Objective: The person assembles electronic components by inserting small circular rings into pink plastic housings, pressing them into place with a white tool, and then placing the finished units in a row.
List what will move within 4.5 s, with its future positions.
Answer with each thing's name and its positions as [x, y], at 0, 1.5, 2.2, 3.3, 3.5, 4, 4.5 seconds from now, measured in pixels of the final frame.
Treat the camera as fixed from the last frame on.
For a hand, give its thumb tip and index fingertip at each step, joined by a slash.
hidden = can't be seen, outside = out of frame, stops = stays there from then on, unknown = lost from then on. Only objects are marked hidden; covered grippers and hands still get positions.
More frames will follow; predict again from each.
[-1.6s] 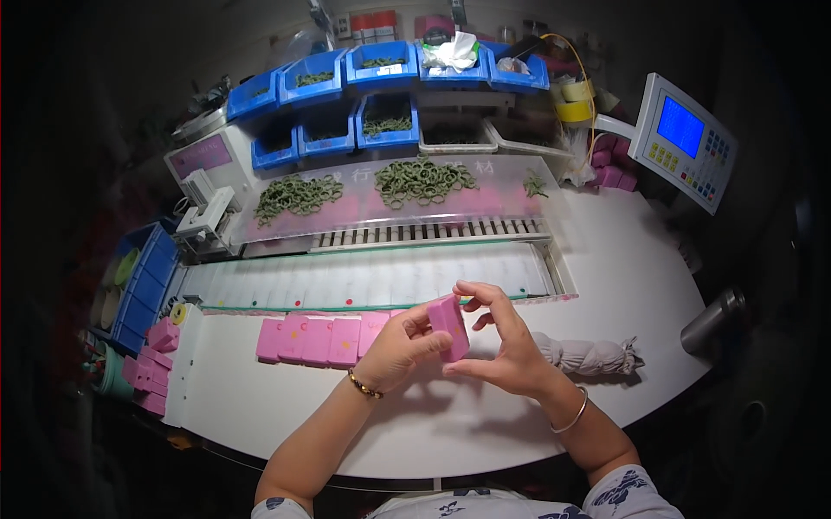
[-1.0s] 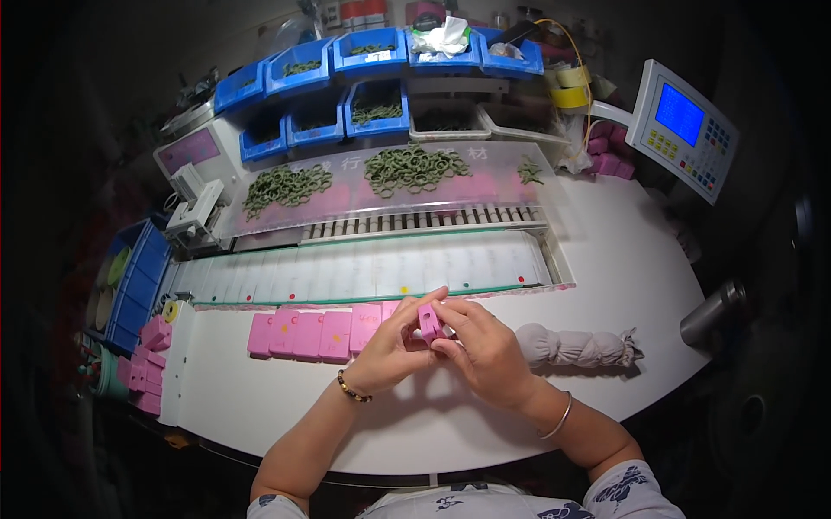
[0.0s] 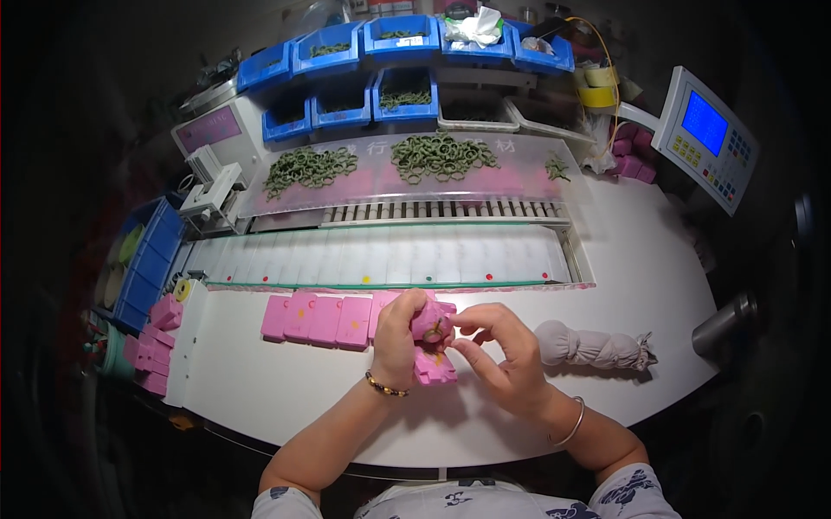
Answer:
pink rubber mold: [434, 341] [445, 380] [455, 352] [417, 256] [461, 329] [455, 324] [449, 347]
small green ring: [435, 330] [464, 316] [472, 323] hidden hidden hidden hidden
left hand: [417, 291]/[427, 311] [466, 329]/[467, 332] [458, 328]/[468, 317] [427, 202]/[436, 215] [461, 270]/[471, 287] [429, 272]/[482, 292] [433, 289]/[480, 306]
right hand: [456, 347]/[455, 320] [480, 351]/[477, 347] [481, 333]/[483, 314] [480, 334]/[485, 308] [460, 361]/[452, 338] [466, 372]/[447, 356] [570, 368]/[554, 327]

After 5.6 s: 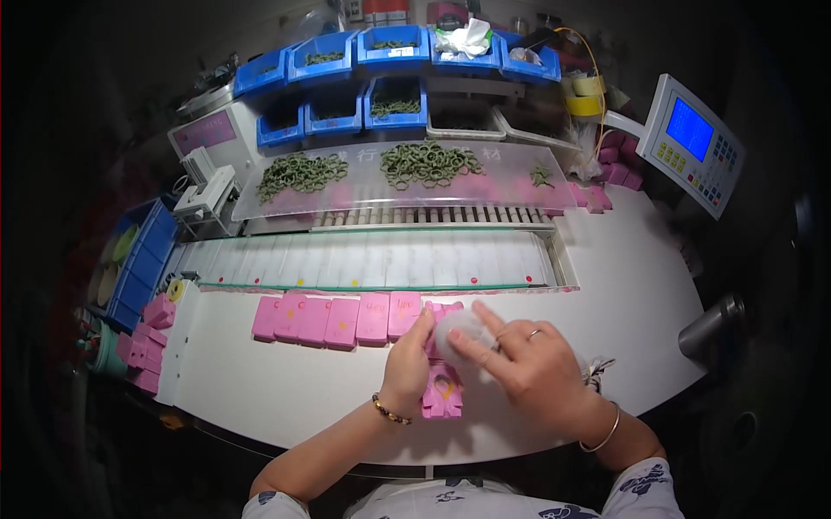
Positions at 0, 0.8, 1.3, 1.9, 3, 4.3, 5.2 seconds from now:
pink rubber mold: [441, 367] [391, 335] [376, 322] [432, 292] [339, 267] [215, 247] [215, 247]
pink rubber mold: [404, 315] [404, 315] [404, 315] [404, 315] [404, 315] [453, 313] [412, 336]
white tied cloth pouch: [513, 356] [493, 385] [508, 369] [567, 337] stops
left hand: [424, 311]/[461, 322] [372, 318]/[394, 277] [351, 291]/[375, 271] [415, 295]/[429, 288] [371, 285]/[350, 264] [464, 350]/[469, 276] [394, 284]/[409, 306]
right hand: [498, 365]/[459, 339] [474, 393]/[425, 372] [491, 382]/[445, 359] [496, 334]/[495, 287] [403, 309]/[417, 270] [457, 339]/[455, 294] [431, 343]/[430, 315]

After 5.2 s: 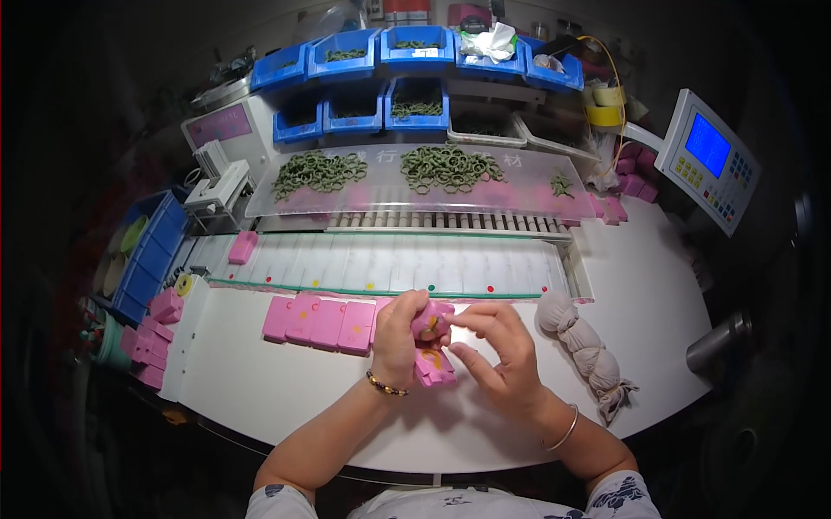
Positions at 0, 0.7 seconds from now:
small green ring: [427, 332] [442, 349]
left hand: [414, 289]/[428, 311] [400, 280]/[420, 294]
right hand: [450, 351]/[451, 322] [458, 349]/[461, 341]

